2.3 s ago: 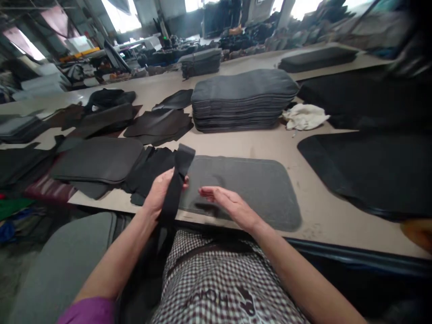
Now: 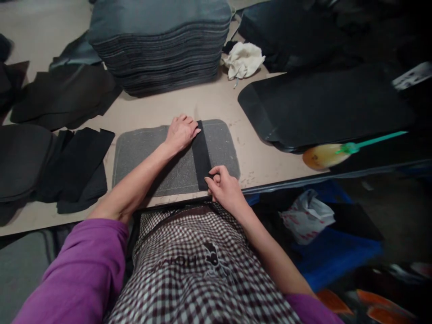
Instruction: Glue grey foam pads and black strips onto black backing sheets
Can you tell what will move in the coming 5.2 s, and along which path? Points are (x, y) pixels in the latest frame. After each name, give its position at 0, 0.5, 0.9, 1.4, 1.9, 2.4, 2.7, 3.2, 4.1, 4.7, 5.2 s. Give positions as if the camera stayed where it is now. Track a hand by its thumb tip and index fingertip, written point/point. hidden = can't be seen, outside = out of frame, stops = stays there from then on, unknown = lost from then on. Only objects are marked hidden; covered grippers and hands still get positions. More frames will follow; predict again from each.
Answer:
black fabric strip: hidden hidden hidden hidden (14, 139) (68, 186) (116, 206) (104, 251) (134, 179) (138, 163) (138, 162)
left hand: (200, 130)/(197, 130) (197, 134)/(194, 131) (150, 143)/(152, 133) (85, 169)/(87, 171) outside (53, 175)/(57, 174) (107, 197)/(118, 195) (115, 210)/(125, 209) (125, 145)/(127, 149) (142, 130)/(141, 132) (145, 131)/(143, 130)
right hand: (207, 179)/(210, 176) (206, 182)/(207, 180) (205, 183)/(204, 181) (181, 182)/(177, 178) (163, 181)/(158, 179) (107, 171)/(110, 180) (120, 183)/(116, 185) (133, 226)/(102, 225) (140, 183)/(146, 165) (140, 177)/(141, 171) (140, 175)/(141, 170)

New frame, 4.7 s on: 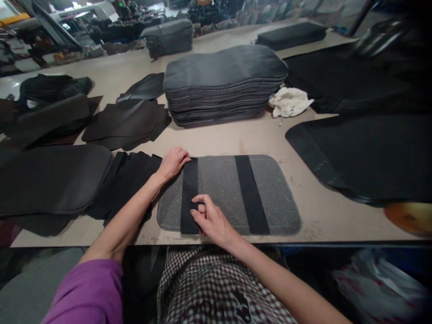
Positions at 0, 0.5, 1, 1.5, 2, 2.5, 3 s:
black fabric strip: (190, 194) (189, 193) (187, 194) (188, 195) (191, 194) (197, 203) (197, 203)
left hand: (190, 159)/(188, 160) (192, 159)/(188, 158) (191, 166)/(190, 165) (192, 170)/(189, 166) (192, 170)/(192, 163) (194, 171)/(192, 165) (218, 162)/(218, 152)
right hand: (194, 211)/(193, 204) (192, 209)/(192, 202) (186, 217)/(189, 210) (191, 221)/(190, 219) (192, 222)/(192, 219) (230, 222)/(231, 220) (347, 182)/(334, 170)

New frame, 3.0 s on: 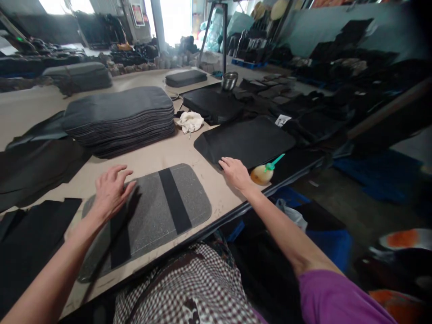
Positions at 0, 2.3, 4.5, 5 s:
black backing sheet with printed text: (244, 142) (148, 212) (161, 206) (164, 203)
left hand: (133, 182)/(133, 174) (91, 231)/(74, 222) (88, 231)/(80, 223) (89, 233)/(80, 225)
right hand: (225, 168)/(219, 162) (193, 184)/(200, 185) unknown

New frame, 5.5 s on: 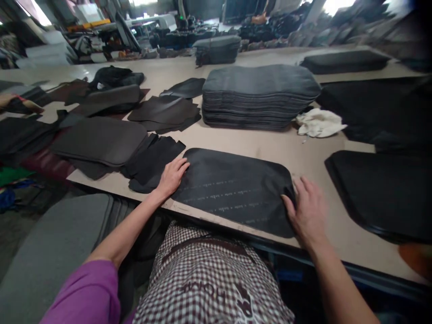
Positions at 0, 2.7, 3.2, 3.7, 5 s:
dark grey foam pad: hidden (95, 135) (94, 135) (93, 141) (129, 163)
left hand: (183, 173)/(189, 164) (128, 151)/(129, 145) (119, 148)/(124, 139) (120, 160)/(124, 147) (178, 165)/(177, 153)

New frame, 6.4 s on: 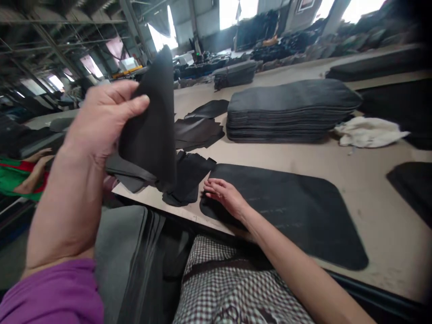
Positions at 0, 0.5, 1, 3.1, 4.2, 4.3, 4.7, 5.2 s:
dark grey foam pad: (150, 126) (230, 173) (266, 202) stops
glue bottle with green nozzle: hidden outside outside hidden (215, 185) (214, 187) (222, 170) (242, 159)
left hand: (121, 99)/(145, 96) (186, 145)/(183, 138) (213, 183)/(209, 184) (231, 196)/(226, 181) (259, 213)/(256, 194) unknown
right hand: (210, 182)/(209, 182) (326, 190)/(324, 180) (335, 213)/(349, 199) unknown

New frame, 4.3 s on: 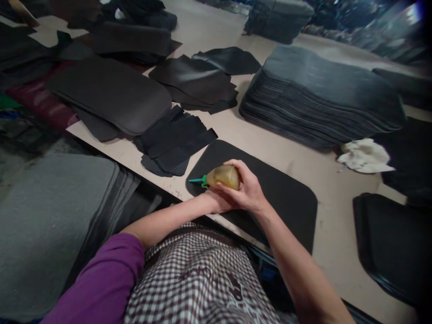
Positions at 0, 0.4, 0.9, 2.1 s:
glue bottle with green nozzle: (223, 177) (236, 155) (263, 147) outside
right hand: (218, 184)/(224, 165) (230, 162)/(238, 148) (252, 151)/(265, 139) (400, 304)/(424, 296)

